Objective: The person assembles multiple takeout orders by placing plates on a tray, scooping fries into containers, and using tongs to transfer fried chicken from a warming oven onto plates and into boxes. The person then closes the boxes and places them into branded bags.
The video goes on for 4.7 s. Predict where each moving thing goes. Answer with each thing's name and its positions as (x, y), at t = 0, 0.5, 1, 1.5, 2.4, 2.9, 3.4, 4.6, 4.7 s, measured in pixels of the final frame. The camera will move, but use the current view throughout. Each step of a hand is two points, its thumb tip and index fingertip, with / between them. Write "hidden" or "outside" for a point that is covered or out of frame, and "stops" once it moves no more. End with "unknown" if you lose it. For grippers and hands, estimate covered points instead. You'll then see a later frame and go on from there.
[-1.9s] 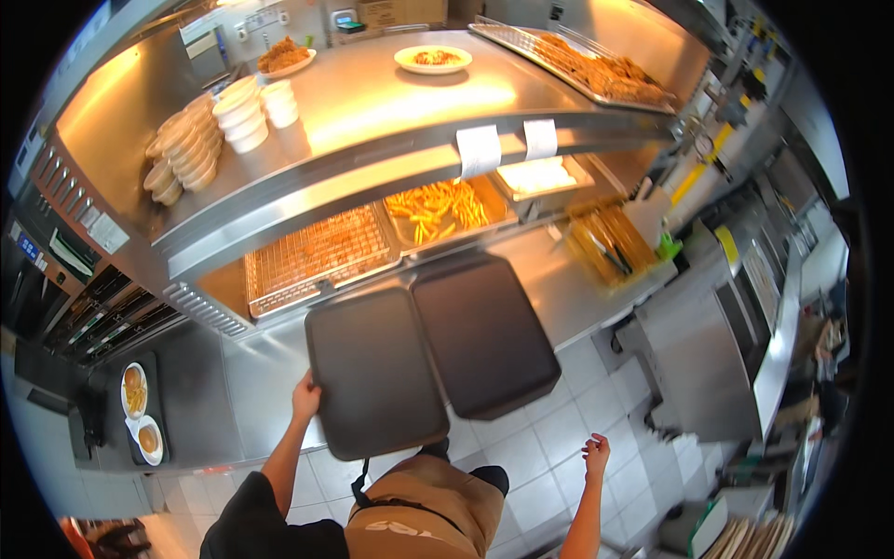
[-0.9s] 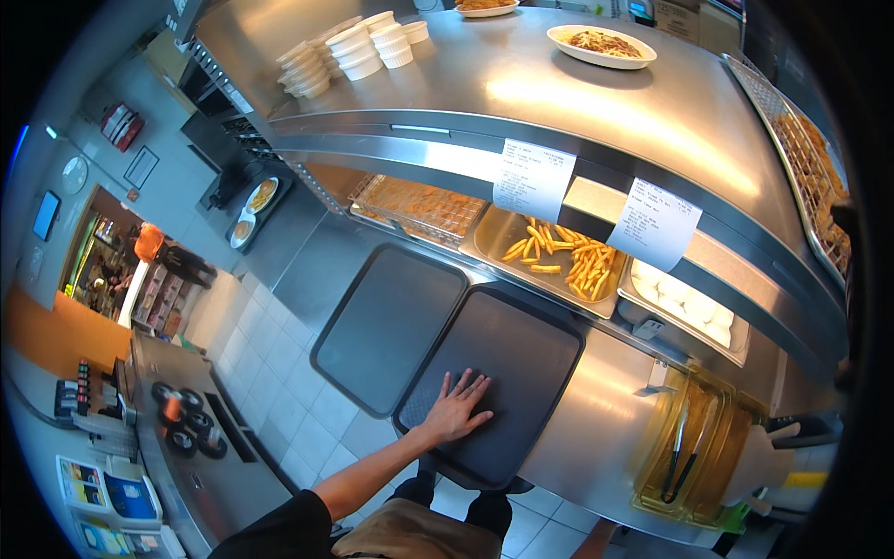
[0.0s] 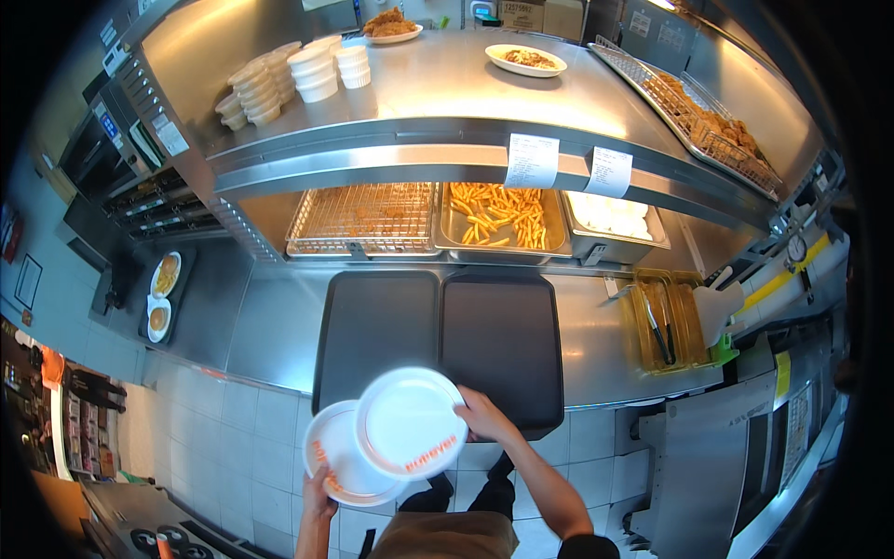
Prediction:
white Popeyes plate: (411, 422) (362, 311) stops
white Popeyes plate: (355, 454) (385, 412) (393, 395) stops
wrapped white rice ball: hidden hidden hidden hidden hidden hidden (616, 306) (384, 373) (384, 373)
left hand: (323, 463)/(326, 452) (362, 441)/(366, 435) (496, 435)/(503, 437) (573, 287)/(572, 285) (361, 299)/(342, 301) (449, 439)/(447, 445) (404, 435)/(406, 437) (524, 477)/(514, 466) (519, 474)/(507, 465)
right hand: (458, 408)/(451, 405) (443, 363)/(438, 357) (626, 231)/(632, 224) (635, 216)/(640, 207) (633, 253)/(634, 234) (637, 253)/(636, 229) (608, 309)/(616, 289) (627, 380)/(624, 383) (627, 380)/(624, 383)

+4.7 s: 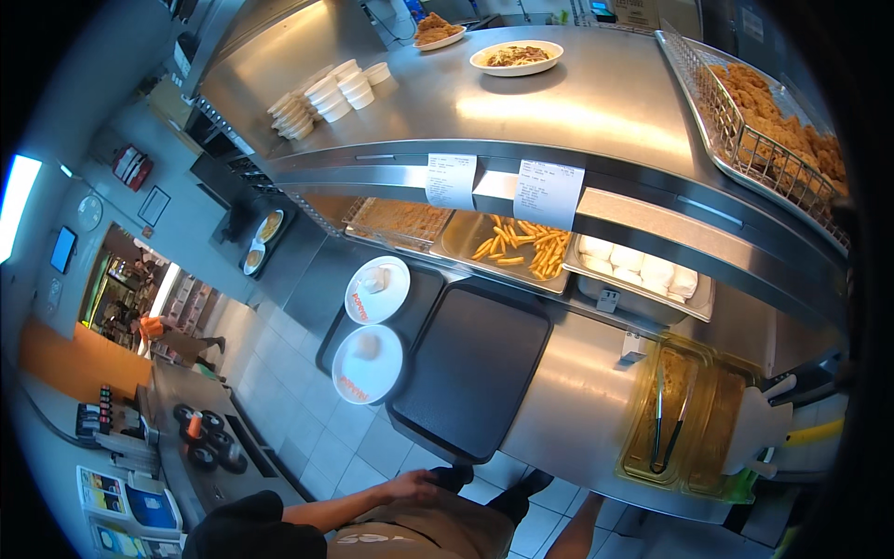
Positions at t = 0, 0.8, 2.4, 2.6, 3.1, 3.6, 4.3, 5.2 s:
white Popeyes plate: hidden (477, 432) (460, 333) stops
orange fry carton: hidden hidden hidden (247, 239) (360, 419) (481, 415) (468, 264) (414, 359)
white plastic fry scoop: (760, 425) (760, 425) (760, 425) (760, 425) (760, 425) (760, 425) hidden (530, 301)
left hand: (435, 482)/(438, 469) (357, 414)/(366, 404) unknown
right hand: (636, 458)/(637, 459) (517, 474)/(533, 456) (502, 415)/(507, 401) (425, 454)/(476, 395) (347, 398)/(366, 373) (451, 418)/(478, 419) (735, 489)/(741, 484) (537, 300)/(557, 292)

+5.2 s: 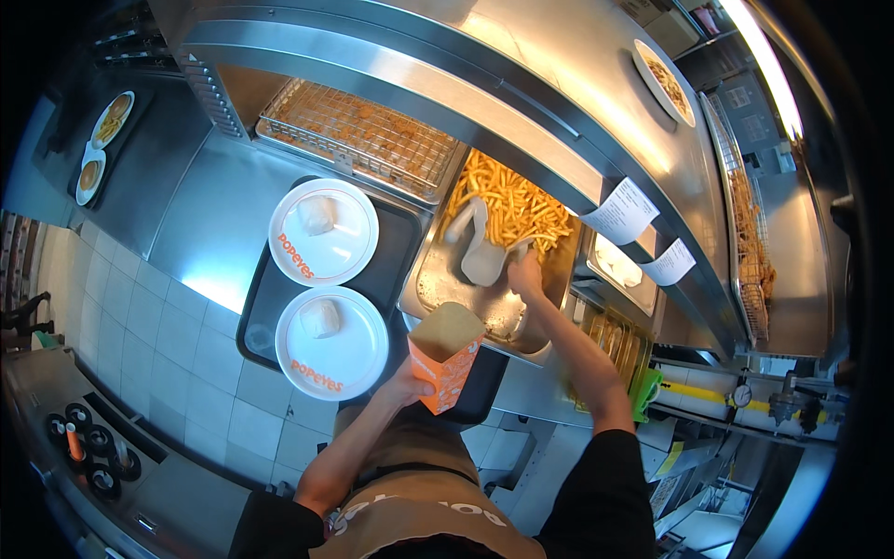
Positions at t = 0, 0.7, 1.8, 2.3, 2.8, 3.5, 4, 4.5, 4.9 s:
orange fry carton: (444, 359) (457, 258) (491, 235) (492, 233) (495, 233) (496, 243) (484, 256) (473, 296) (489, 305)
white plastic fry scoop: (483, 252) (501, 226) (514, 180) (501, 182) hidden hidden (544, 228) (593, 372) (635, 378)
portion of french fries: hidden hidden (522, 193) (514, 194) (516, 203) (514, 209) (515, 220) (500, 254) (516, 266)
left hand: (425, 386)/(444, 335) (468, 279)/(442, 253) (510, 245)/(489, 217) (508, 242)/(488, 213) (505, 243)/(490, 214) (501, 247)/(491, 220) (486, 261)/(485, 232) (463, 300)/(463, 275) (475, 298)/(467, 271)
right hand: (511, 263)/(526, 257) (532, 236)/(547, 224) (545, 203)/(550, 193) (542, 198)/(541, 195) (547, 191)/(547, 196) (575, 198)/(582, 191) (592, 225)/(592, 223) (611, 412)/(613, 396) (632, 409)/(626, 409)

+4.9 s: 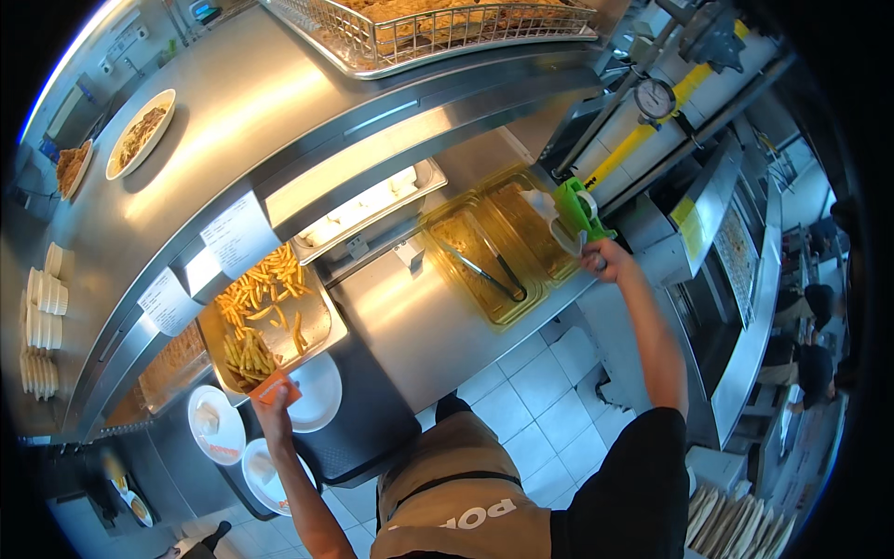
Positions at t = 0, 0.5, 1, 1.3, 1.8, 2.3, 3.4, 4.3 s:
orange fry carton: (275, 390) (250, 344) (276, 406) (256, 389) (234, 405) (290, 397) (435, 300) (435, 300)
white plastic fry scoop: (553, 217) (563, 190) (519, 222) (519, 222) (519, 222) (519, 222) (519, 222) hidden
portion of french fries: (250, 356) (229, 318) (291, 377) (294, 362) (297, 370) stops
metal tongs with black handles: (482, 263) (482, 263) (482, 263) (482, 263) (482, 263) (482, 263) (481, 338) (151, 397)
left hand: (281, 385)/(268, 369) (255, 338)/(246, 323) (290, 411)/(280, 388) (271, 393)/(264, 394) (245, 415)/(234, 404) (276, 408)/(280, 381) (475, 356)/(467, 339) (156, 410)/(144, 405)
right hand: (584, 245)/(579, 252) (598, 194)/(601, 194) (534, 295)/(542, 277) (471, 323)/(474, 298) (470, 360)/(464, 348) (427, 412)/(422, 403) (504, 376)/(510, 372) (440, 341)/(441, 331)

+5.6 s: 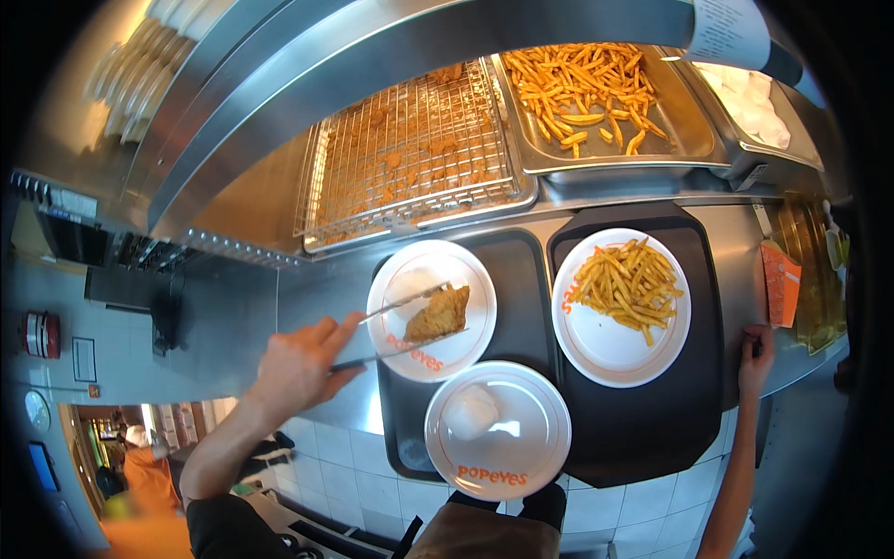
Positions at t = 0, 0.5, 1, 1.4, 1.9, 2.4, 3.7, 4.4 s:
metal tongs with black handles: (391, 328) (388, 382) (374, 348) (362, 225) (358, 133) (317, 168) (386, 311) (414, 144)
fried chicken piece: (439, 314) (441, 333) (441, 333) (441, 333) (441, 333) (441, 333) (427, 285) hidden
left hand: (356, 372)/(358, 315) (381, 437)/(354, 378) (373, 394)/(343, 339) (396, 135)/(370, 102) (402, 94)/(391, 106) (345, 143)/(337, 151) (374, 357)/(370, 312) (414, 136)/(378, 100)

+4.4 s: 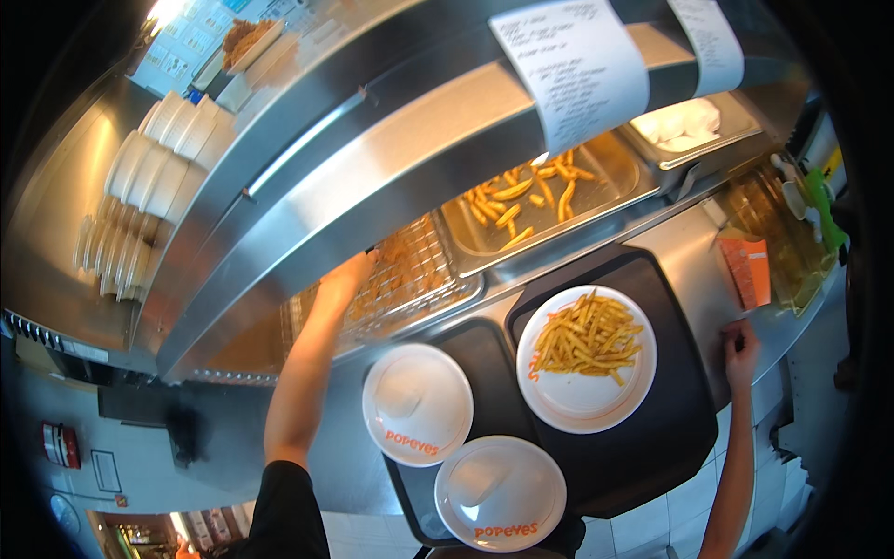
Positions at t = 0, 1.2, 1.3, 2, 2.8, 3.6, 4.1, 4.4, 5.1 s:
metal tongs with black handles: (372, 252) (481, 529) (482, 526) (391, 540) (381, 555) outside outside (242, 519) (240, 545)
white bowl of spaghetti: hidden outside outside outside outside (668, 402) (684, 453) hidden hidden
left hand: (369, 248)/(329, 222) outside/(457, 534) (473, 556)/(461, 533) outside/(385, 550) outside/(383, 555) outside outside (262, 528)/(258, 519) (256, 558)/(248, 545)
right hand: (734, 334)/(730, 332) (719, 330)/(717, 328) (718, 330)/(717, 328) (700, 26)/outside outside (705, 374)/(701, 367) (635, 424)/(627, 425) (294, 491)/(284, 491) (185, 358)/(189, 359)

